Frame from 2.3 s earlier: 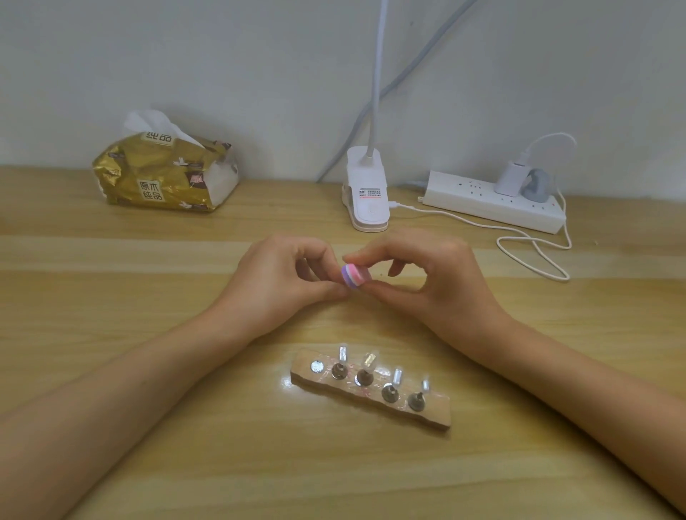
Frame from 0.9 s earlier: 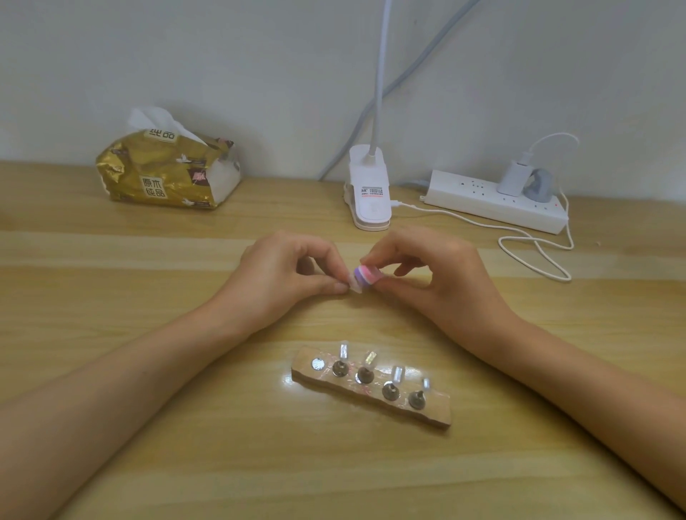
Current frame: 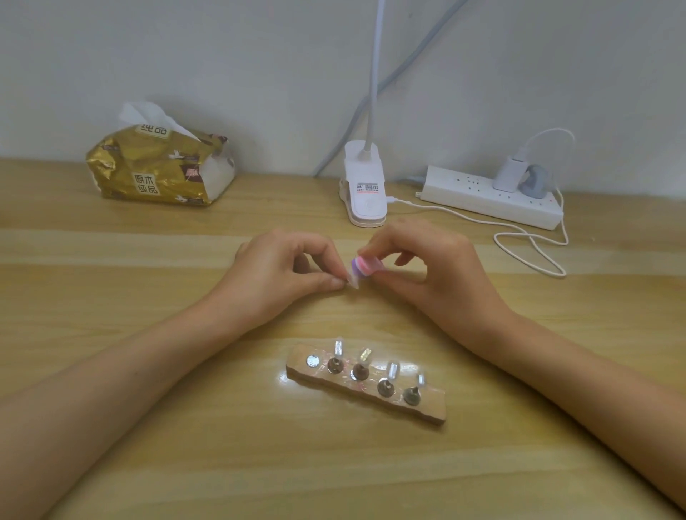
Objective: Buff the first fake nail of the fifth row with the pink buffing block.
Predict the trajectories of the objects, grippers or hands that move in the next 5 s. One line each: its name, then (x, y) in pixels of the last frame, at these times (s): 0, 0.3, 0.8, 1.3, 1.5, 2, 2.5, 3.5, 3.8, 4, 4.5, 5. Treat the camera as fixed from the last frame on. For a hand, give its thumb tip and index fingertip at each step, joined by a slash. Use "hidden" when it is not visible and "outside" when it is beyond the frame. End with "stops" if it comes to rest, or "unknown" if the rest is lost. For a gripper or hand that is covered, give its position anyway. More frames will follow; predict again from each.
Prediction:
pink and purple buffing block: (366, 265) (362, 266) (358, 273) (360, 275) (360, 276) (359, 277) (356, 278) (362, 263) (353, 266) (352, 263) (368, 258) (360, 266)
fake nail on metal peg: (353, 282) (350, 280) (348, 282) (349, 283) (349, 283) (349, 285) (348, 282) (346, 275) (345, 277) (345, 277) (330, 274) (301, 346)
left hand: (355, 284)/(345, 281) (351, 283)/(345, 281) (352, 285)/(343, 280) (343, 284)/(342, 281) (346, 285)/(341, 282) (348, 286)/(342, 283) (348, 286)/(341, 283) (358, 290)/(344, 280) (358, 289)/(339, 283) (357, 289)/(340, 282) (343, 288)/(341, 281) (313, 353)/(331, 316)
right hand: (365, 268)/(369, 265) (364, 267)/(367, 264) (362, 274)/(370, 268) (361, 277)/(369, 269) (362, 278)/(370, 271) (363, 279)/(369, 270) (359, 279)/(366, 273) (360, 274)/(371, 260) (358, 270)/(363, 260) (357, 267)/(362, 255) (371, 268)/(372, 249) (364, 281)/(363, 260)

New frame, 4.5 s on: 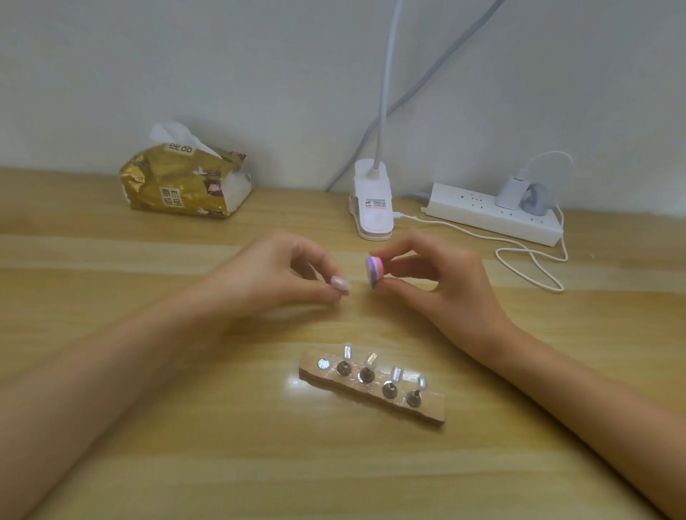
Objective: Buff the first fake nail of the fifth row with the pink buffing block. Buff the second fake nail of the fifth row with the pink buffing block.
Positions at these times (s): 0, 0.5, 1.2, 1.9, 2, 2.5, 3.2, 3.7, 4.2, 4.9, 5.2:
pink and purple buffing block: (374, 270) (367, 278) (362, 286) (368, 277) (369, 280) (352, 279) (353, 282) (357, 282) (355, 282) (351, 293) (356, 290)
fake nail on metal peg: (340, 284) (313, 348) (308, 367) stops
fake nail on metal peg: (345, 360) (345, 360) (339, 362) (332, 282) (338, 288) (347, 291) stops
left hand: (351, 297)/(349, 291) (323, 357)/(340, 323) (347, 380)/(344, 345) (341, 297)/(335, 289) (337, 304)/(339, 295) (342, 303)/(342, 299) (343, 304)/(341, 302) (343, 304)/(338, 303) (343, 303)/(338, 304) (347, 302)/(337, 302) (341, 304)/(338, 304)
right hand: (377, 279)/(379, 262) (371, 292)/(370, 272) (367, 296)/(364, 280) (371, 293)/(369, 267) (369, 293)/(370, 271) (357, 284)/(358, 272) (357, 284)/(357, 275) (358, 284)/(360, 277) (358, 287)/(363, 278) (354, 293)/(363, 285) (356, 295)/(364, 286)

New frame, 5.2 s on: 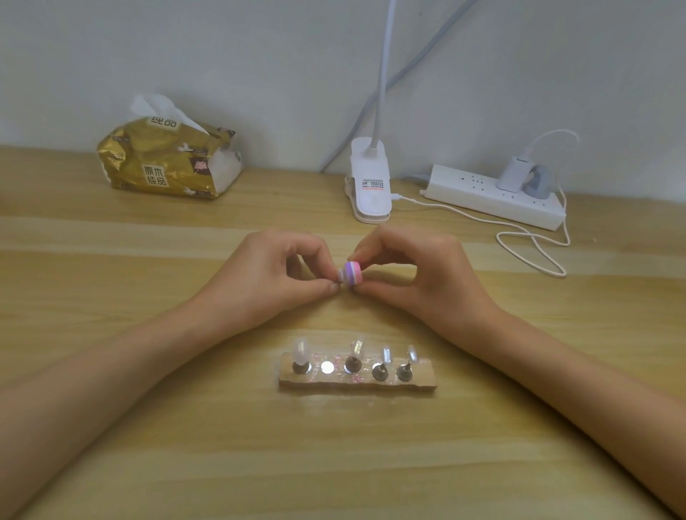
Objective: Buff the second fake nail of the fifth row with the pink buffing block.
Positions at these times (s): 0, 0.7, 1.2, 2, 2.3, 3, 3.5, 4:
pink and purple buffing block: (353, 273) (372, 253) (347, 274) (355, 265) (345, 274) (347, 277) (368, 264) (355, 274)
fake nail on metal peg: (341, 277) (337, 282) (340, 281) (344, 280) (342, 274) (338, 257) (335, 241) (330, 348)
left hand: (337, 289)/(334, 288) (346, 294)/(337, 278) (348, 293)/(332, 287) (346, 291)/(335, 287) (347, 288)/(334, 286) (348, 290)/(330, 289) (349, 259)/(340, 249) (323, 369)/(332, 371)
right hand: (353, 279)/(362, 269) (372, 272)/(370, 242) (352, 275)/(347, 263) (355, 269)/(348, 254) (353, 271)/(345, 259) (354, 276)/(352, 268) (369, 275)/(367, 259) (358, 281)/(356, 268)

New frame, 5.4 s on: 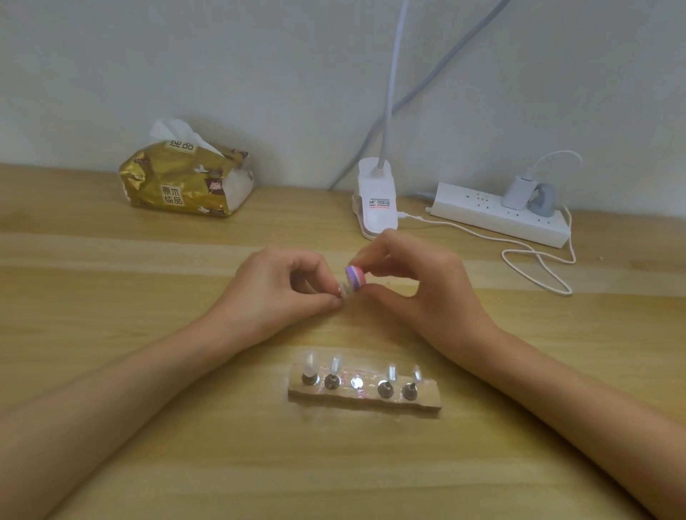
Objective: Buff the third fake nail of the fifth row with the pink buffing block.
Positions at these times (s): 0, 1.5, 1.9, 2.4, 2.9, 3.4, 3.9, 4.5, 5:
pink and purple buffing block: (356, 278) (361, 279) (349, 289) (354, 284) (349, 291) (350, 289) (351, 291) (375, 270) (367, 276)
fake nail on metal peg: (344, 292) (346, 293) hidden hidden hidden (343, 297) (341, 288) (339, 276) (375, 369)
left hand: (341, 305)/(337, 301) (342, 299)/(337, 298) (348, 299)/(334, 300) (348, 301)/(337, 301) (346, 302)/(335, 302) (350, 307)/(334, 304) (352, 305)/(338, 304) (349, 287)/(346, 287) (384, 389)/(381, 363)
right hand: (356, 282)/(359, 273) (362, 283)/(357, 278) (359, 289)/(348, 279) (359, 289)/(351, 285) (356, 288)/(354, 284) (356, 294)/(360, 286) (355, 292)/(359, 283) (375, 278)/(377, 267) (374, 292)/(370, 271)

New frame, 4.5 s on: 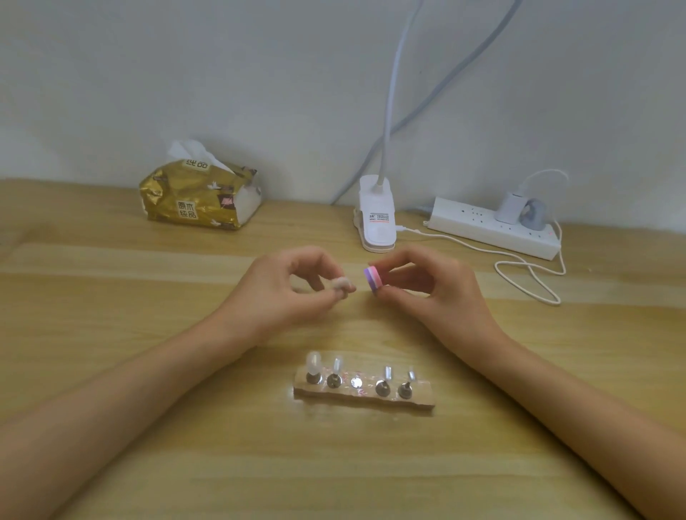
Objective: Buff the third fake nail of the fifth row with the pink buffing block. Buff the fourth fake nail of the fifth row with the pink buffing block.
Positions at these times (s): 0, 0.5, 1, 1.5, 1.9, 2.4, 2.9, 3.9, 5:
pink and purple buffing block: (373, 279) (366, 285) (365, 287) (367, 284) (364, 286) (349, 298) (346, 304) (348, 311) (353, 303)
fake nail on metal peg: (340, 284) (373, 369) (356, 371) stops
fake nail on metal peg: (385, 382) (385, 382) (385, 382) (388, 397) (348, 313) (344, 310) hidden hidden hidden
left hand: (349, 294)/(347, 294) (379, 385)/(377, 362) (358, 391)/(356, 380) (389, 394)/(384, 393) (341, 327)/(341, 321) (337, 322)/(333, 321) (338, 321)/(331, 319) (340, 321)/(331, 320) (349, 321)/(329, 320)
right hand: (373, 287)/(375, 276) (372, 300)/(369, 280) (372, 303)/(367, 283) (372, 298)/(370, 280) (364, 291)/(365, 280) (351, 300)/(356, 294) (352, 301)/(354, 295) (352, 307)/(357, 303) (354, 308)/(355, 302)

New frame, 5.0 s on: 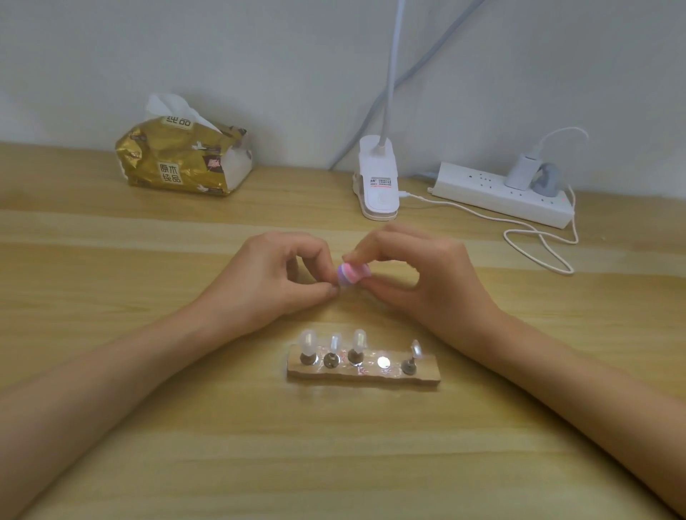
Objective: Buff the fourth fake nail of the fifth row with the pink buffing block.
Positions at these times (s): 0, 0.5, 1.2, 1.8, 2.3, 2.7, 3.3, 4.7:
pink and purple buffing block: (353, 272) (344, 280) (346, 276) (347, 274) (345, 285) (349, 277) (342, 283) (361, 274)
left hand: (349, 292)/(328, 291) (348, 289)/(329, 288) (343, 292)/(331, 290) (348, 292)/(333, 290) (361, 294)/(330, 293) (348, 292)/(333, 292) (349, 288)/(329, 291) (351, 292)/(341, 282)

